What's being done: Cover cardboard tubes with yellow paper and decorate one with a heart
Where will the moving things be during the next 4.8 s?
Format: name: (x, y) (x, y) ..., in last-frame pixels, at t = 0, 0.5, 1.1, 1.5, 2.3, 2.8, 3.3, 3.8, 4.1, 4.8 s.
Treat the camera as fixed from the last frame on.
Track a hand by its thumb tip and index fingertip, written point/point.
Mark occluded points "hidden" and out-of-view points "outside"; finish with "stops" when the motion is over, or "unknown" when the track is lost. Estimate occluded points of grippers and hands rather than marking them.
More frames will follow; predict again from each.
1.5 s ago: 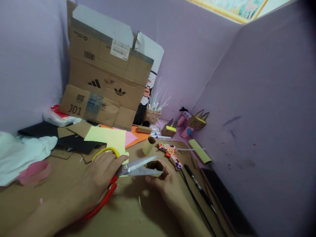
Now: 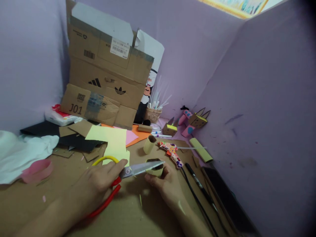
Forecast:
scissors with red and yellow handles: hidden hidden (118, 169) (123, 177) (123, 178) (124, 180) (123, 181) (122, 180) (107, 170) (82, 152)
cardboard tube covered in yellow paper: (155, 169) (156, 168) (158, 174) (155, 175) (154, 176) (154, 179) (153, 179) (153, 176) (153, 178) (154, 173)
right hand: (145, 176)/(147, 165) (147, 176)/(149, 166) (156, 180)/(149, 162) (142, 193)/(148, 174) (141, 196)/(145, 176) (141, 200)/(144, 178) (141, 199)/(143, 179) (141, 194)/(145, 180) (141, 193)/(147, 178) (147, 184)/(148, 171)

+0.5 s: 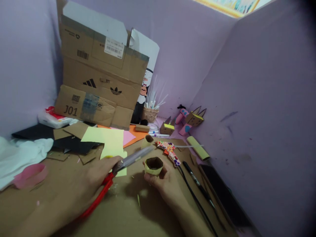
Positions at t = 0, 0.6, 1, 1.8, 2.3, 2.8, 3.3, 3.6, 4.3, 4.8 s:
scissors with red and yellow handles: hidden (116, 170) (120, 177) (121, 179) (121, 181) (120, 182) (120, 181) (104, 171) (78, 155) (74, 160)
cardboard tube covered in yellow paper: (154, 168) (155, 174) (152, 174) (151, 176) (151, 178) (151, 179) (150, 176) (151, 177) (151, 172) (154, 171)
right hand: (144, 176)/(146, 166) (152, 180)/(146, 162) (139, 193)/(145, 174) (139, 197)/(143, 177) (138, 200)/(142, 178) (138, 200)/(141, 179) (139, 194)/(143, 180) (138, 193)/(144, 178) (144, 184)/(145, 171) (145, 177)/(148, 162)

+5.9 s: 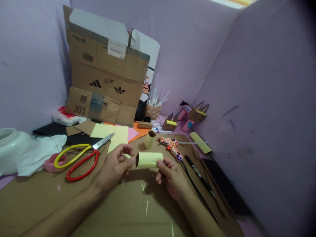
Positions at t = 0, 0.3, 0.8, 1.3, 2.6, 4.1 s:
cardboard tube covered in yellow paper: (150, 161) (145, 163) (147, 167) (144, 170) (142, 160) (135, 158)
left hand: (139, 158)/(136, 152) (142, 163)/(140, 167) (147, 167)/(146, 175) (144, 163)/(142, 171) (144, 159)/(142, 152) (137, 157)/(135, 151)
right hand: (156, 160)/(152, 162) (150, 164)/(147, 167) (148, 165)/(145, 171) (148, 165)/(143, 174) (144, 167)/(149, 160) (173, 148)/(176, 151)

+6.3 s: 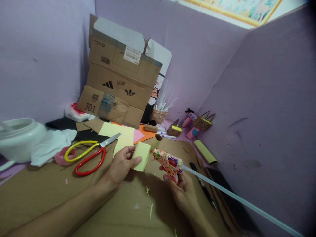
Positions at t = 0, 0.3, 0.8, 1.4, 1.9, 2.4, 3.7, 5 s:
cardboard tube covered in yellow paper: (141, 157) (141, 156) (141, 156) (140, 155) (139, 153) (137, 151) (143, 158) (144, 161)
colorful patterned hot glue gun: (169, 163) (168, 164) (167, 165) (165, 168) (163, 170) (161, 173) (173, 165) (176, 142)
left hand: (145, 157)/(141, 150) (145, 157)/(141, 150) (144, 156)/(139, 149) (143, 155)/(138, 148) (141, 155)/(137, 147) (140, 153)/(135, 146) (146, 159)/(142, 150) (147, 160)/(146, 153)
right hand: (164, 174)/(161, 167) (163, 174)/(161, 168) (163, 176)/(161, 172) (161, 177)/(160, 174) (160, 181)/(159, 175) (158, 183)/(156, 177) (167, 175)/(166, 175) (172, 144)/(170, 144)

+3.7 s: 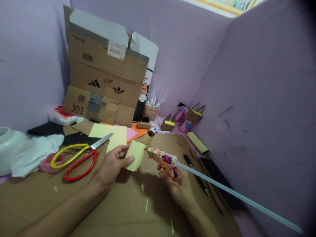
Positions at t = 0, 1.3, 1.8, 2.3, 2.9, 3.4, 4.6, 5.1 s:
cardboard tube covered in yellow paper: (135, 156) (136, 159) (137, 163) (137, 161) (145, 156) (141, 156) (141, 155) (142, 159)
colorful patterned hot glue gun: (163, 160) (167, 137) (164, 133) (169, 137) stops
left hand: (138, 157)/(134, 148) (138, 158)/(138, 151) (141, 163)/(140, 154) (139, 161)/(142, 154) (135, 153)/(133, 150) (141, 162)/(141, 156) (138, 154)/(137, 157) (144, 163)/(143, 160)
right hand: (160, 170)/(159, 170) (164, 139)/(163, 139) (166, 133)/(166, 133) (163, 140)/(164, 130) (148, 162)/(146, 157) (143, 163)/(141, 157) (149, 157)/(143, 160) (148, 160)/(147, 165)

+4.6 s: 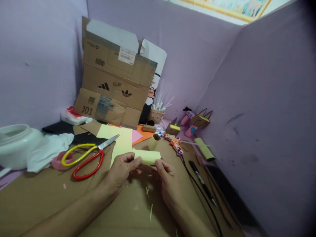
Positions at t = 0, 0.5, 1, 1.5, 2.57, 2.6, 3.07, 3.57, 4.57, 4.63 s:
cardboard tube covered in yellow paper: (148, 158) (149, 162) (144, 158) (146, 161) (155, 170) (155, 170) (159, 178) (151, 179) (134, 168) (134, 167)
left hand: (144, 157)/(143, 160) (151, 167)/(149, 163) (146, 162)/(144, 161) (142, 160)/(140, 151) (143, 164)/(145, 162) (143, 164)/(146, 162) (141, 160)/(141, 156) unknown
right hand: (155, 160)/(149, 164) (154, 164)/(153, 168) (154, 165)/(151, 159) (153, 163)/(156, 170) (143, 176)/(146, 171) (143, 176)/(146, 171) (144, 180)/(148, 173) (130, 189)/(140, 169) unknown

